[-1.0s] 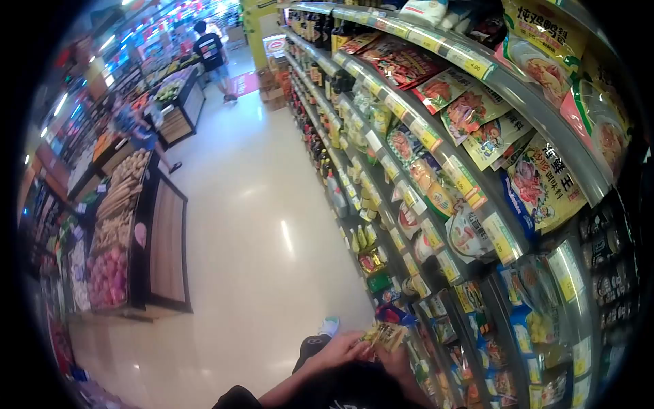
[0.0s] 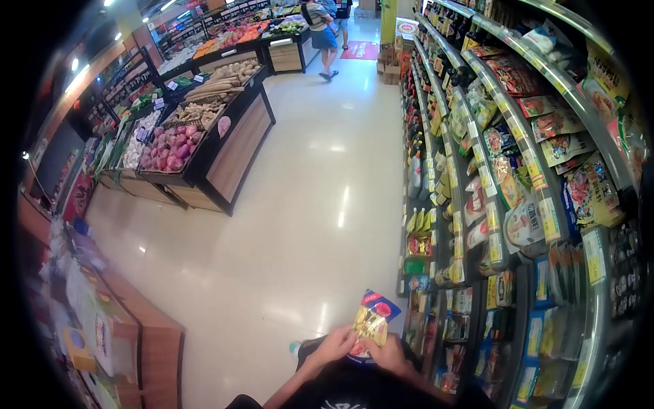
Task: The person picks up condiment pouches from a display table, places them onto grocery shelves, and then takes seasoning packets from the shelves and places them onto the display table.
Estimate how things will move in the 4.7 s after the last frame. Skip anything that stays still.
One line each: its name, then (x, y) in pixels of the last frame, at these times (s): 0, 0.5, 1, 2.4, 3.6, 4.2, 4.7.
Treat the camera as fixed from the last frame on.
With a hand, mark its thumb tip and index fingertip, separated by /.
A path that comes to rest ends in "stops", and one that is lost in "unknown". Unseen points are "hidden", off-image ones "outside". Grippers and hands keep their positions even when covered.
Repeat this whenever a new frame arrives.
blue and yellow seasoning packet: (373, 323) (272, 344) (214, 365) (166, 344) (144, 342) (137, 370) (131, 376)
left hand: (357, 332)/(356, 333) (257, 358)/(261, 354) (205, 379)/(211, 375) (168, 364)/(168, 359) (138, 353)/(142, 352) (130, 374)/(134, 371) (124, 379)/(127, 376)
right hand: (362, 341)/(372, 344) (268, 358)/(280, 359) (206, 378)/(204, 371) (164, 364)/(165, 353) (141, 347)/(143, 346) (131, 369)/(135, 369) (127, 377)/(130, 377)

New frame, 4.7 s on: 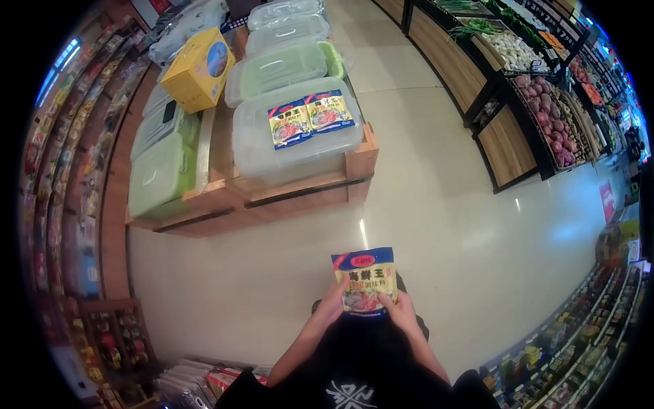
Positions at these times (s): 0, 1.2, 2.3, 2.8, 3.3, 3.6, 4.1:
blue and yellow seasoning packet: (365, 280) (320, 128) (309, 119) stops
left hand: (348, 276)/(358, 275) (312, 137)/(312, 136) (292, 216)/(298, 217) (305, 233)/(304, 231) (353, 267)/(364, 263) (418, 318)/(427, 315) (435, 326)/(443, 323)
right hand: (380, 296)/(377, 293) (331, 140)/(338, 123) (320, 238)/(332, 239) (338, 247)/(348, 245) (369, 290)/(374, 282) (410, 327)/(424, 323) (424, 339)/(424, 336)

